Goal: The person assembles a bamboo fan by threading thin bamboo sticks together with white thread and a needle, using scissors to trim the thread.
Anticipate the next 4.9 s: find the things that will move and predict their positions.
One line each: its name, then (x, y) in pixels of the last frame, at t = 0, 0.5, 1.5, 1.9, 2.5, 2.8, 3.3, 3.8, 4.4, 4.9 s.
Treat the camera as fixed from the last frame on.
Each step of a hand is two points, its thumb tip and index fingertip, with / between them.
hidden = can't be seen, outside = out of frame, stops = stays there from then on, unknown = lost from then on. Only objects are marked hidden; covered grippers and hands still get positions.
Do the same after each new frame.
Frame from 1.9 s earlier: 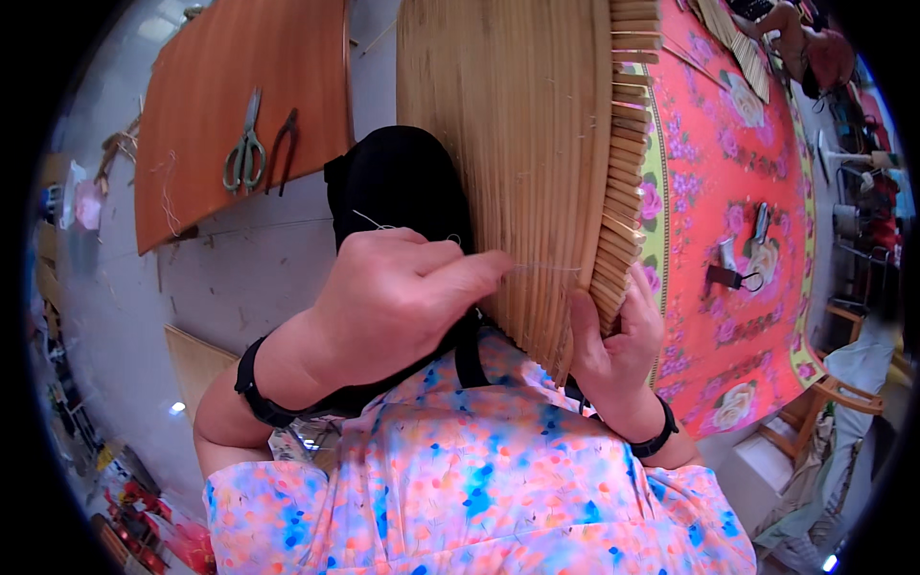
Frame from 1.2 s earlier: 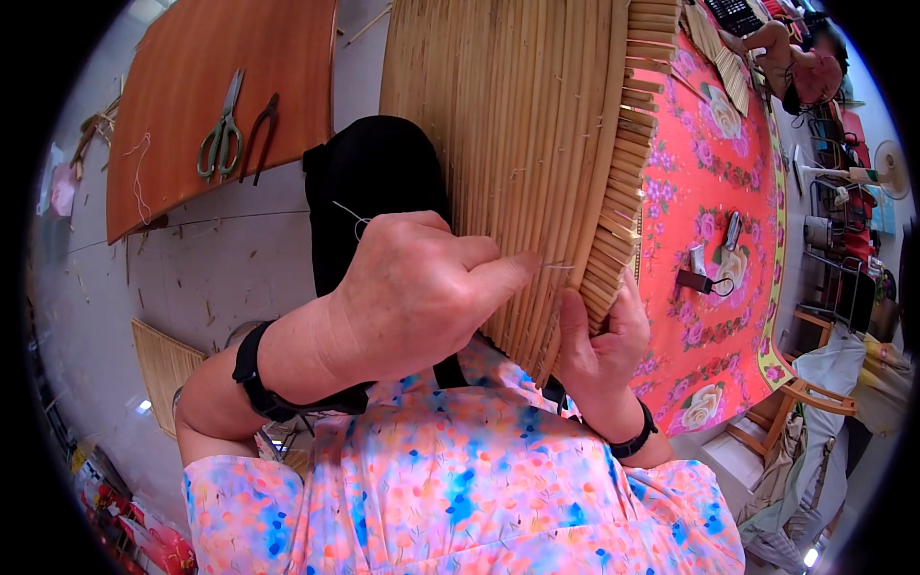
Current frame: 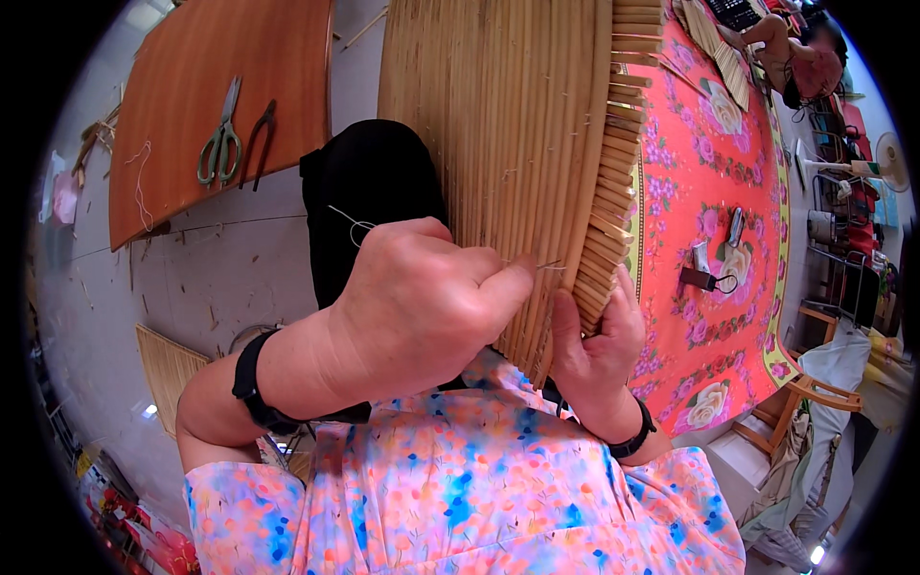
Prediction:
bamboo stick fan panel: (520, 158) (539, 173) (447, 112) (449, 108) (445, 113) (446, 113) (442, 115) (449, 105) (487, 85) (479, 136)
sewing needle: (546, 266) (545, 293) hidden hidden hidden hidden hidden (438, 274) hidden hidden
white thread: (354, 223) (366, 202) hidden hidden hidden hidden hidden hidden (400, 240) (570, 294)
left hand: (484, 292)/(519, 265) (491, 306)/(530, 284) (352, 305)/(365, 290) (364, 321)/(374, 307) (344, 333)/(360, 321) (347, 330)/(353, 320) (357, 323)/(361, 318) (371, 302)/(368, 292) (377, 236)/(364, 166) (412, 33)/(449, 8)
right hand: (559, 293)/(569, 266) (559, 331)/(584, 279) (437, 423)/(463, 261) (447, 431)/(471, 273) (451, 431)/(469, 283) (447, 431)/(469, 282) (448, 428)/(470, 285) (445, 413)/(469, 283) (442, 349)/(483, 229) (549, 316)/(559, 243)

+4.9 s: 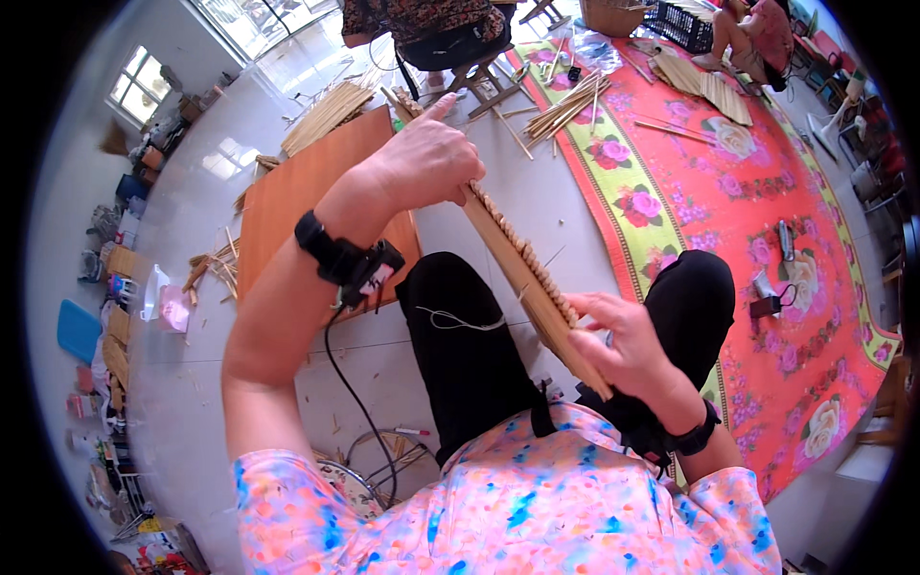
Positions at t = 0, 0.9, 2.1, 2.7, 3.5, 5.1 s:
bamboo stick fan panel: (503, 244) (593, 101) (566, 205) (553, 199) (561, 192) (571, 204)
dark metal pliers: (377, 277) (377, 277) (377, 277) (386, 266) (584, 263) (521, 257)
white thread: (457, 321) (457, 321) (457, 321) (457, 321) (457, 321) (577, 222)
left hand: (455, 196)/(468, 177) (539, 161)/(515, 170) (547, 302)/(531, 265) (391, 260)/(387, 261) (604, 292)/(594, 283) (551, 279)/(537, 280)
right hand: (573, 339)/(571, 294) (546, 134)/(571, 109) (637, 224)/(648, 254) (621, 222)/(635, 243) (628, 225)/(636, 248) (623, 220)/(637, 238)

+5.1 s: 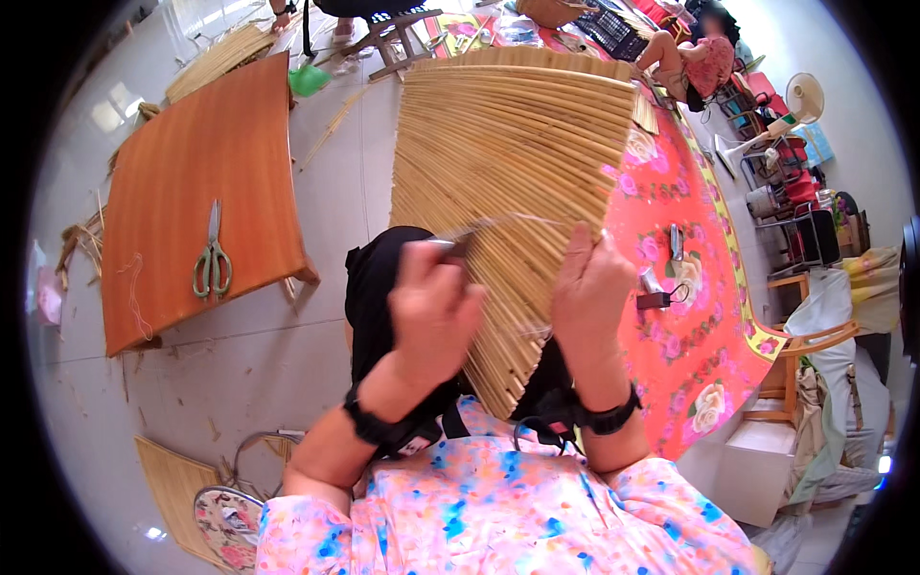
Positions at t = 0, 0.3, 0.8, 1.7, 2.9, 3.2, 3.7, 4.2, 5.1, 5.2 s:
bamboo stick fan panel: (510, 194) (494, 196) (459, 188) (475, 202) (502, 204) (489, 170) (500, 195) (491, 185) (475, 178) (477, 172)
dark metal pliers: (454, 256) (411, 245) (345, 221) (259, 241) stops
sewing needle: (467, 230) (419, 215) hidden hidden (543, 237) (510, 252) (481, 238) (459, 227) (476, 145) (486, 144)
white thread: (520, 217) (502, 223) (507, 225) (516, 229) (533, 244) (529, 227) (343, 198) (507, 230) (521, 206) (525, 211)
left hand: (477, 279)/(459, 279) (433, 288)/(413, 294) (368, 248)/(357, 247) outside/(469, 497) (183, 133)/(202, 83) (509, 283)/(519, 247) (103, 207)/(99, 223) (464, 239)/(461, 216) (479, 152)/(493, 158) (482, 159)/(494, 162)
right hand: (568, 221)/(573, 239) (590, 218)/(607, 214) (518, 250)/(523, 245) (500, 268)/(505, 268) (533, 257)/(535, 260) (522, 268)/(526, 266) (568, 250)/(583, 250) (545, 242)/(560, 233) (560, 222)/(574, 224) (562, 224)/(576, 229)

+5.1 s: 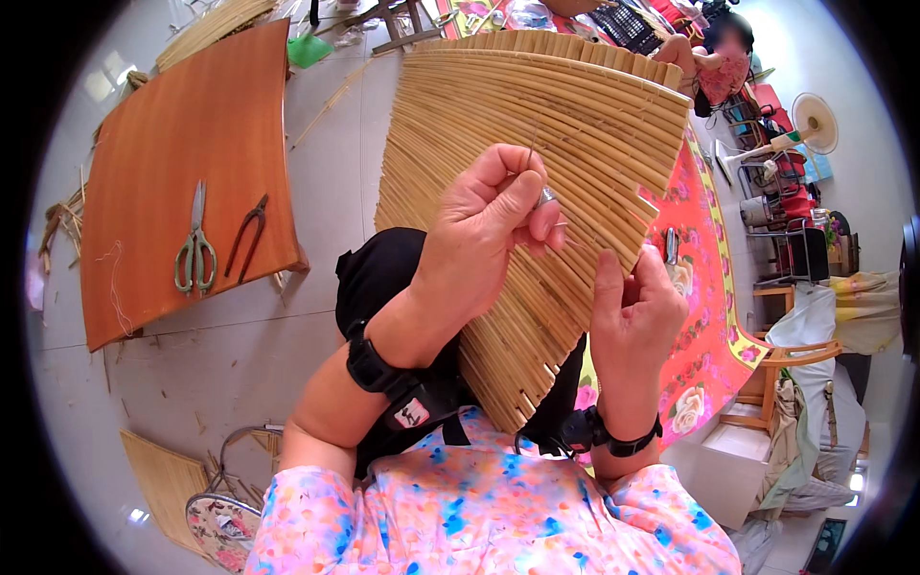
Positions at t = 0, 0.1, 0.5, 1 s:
sewing needle: (529, 161) (541, 161) (557, 178) (568, 249)
white thread: (566, 233) (569, 239) (579, 245) (356, 259)
left hand: (533, 171)/(546, 178) (535, 180)/(547, 183) (540, 197)/(543, 196) (518, 263)/(538, 247)
right hand: (600, 252)/(612, 253) (602, 254)/(613, 259) (600, 248)/(614, 251) (594, 272)/(599, 258)

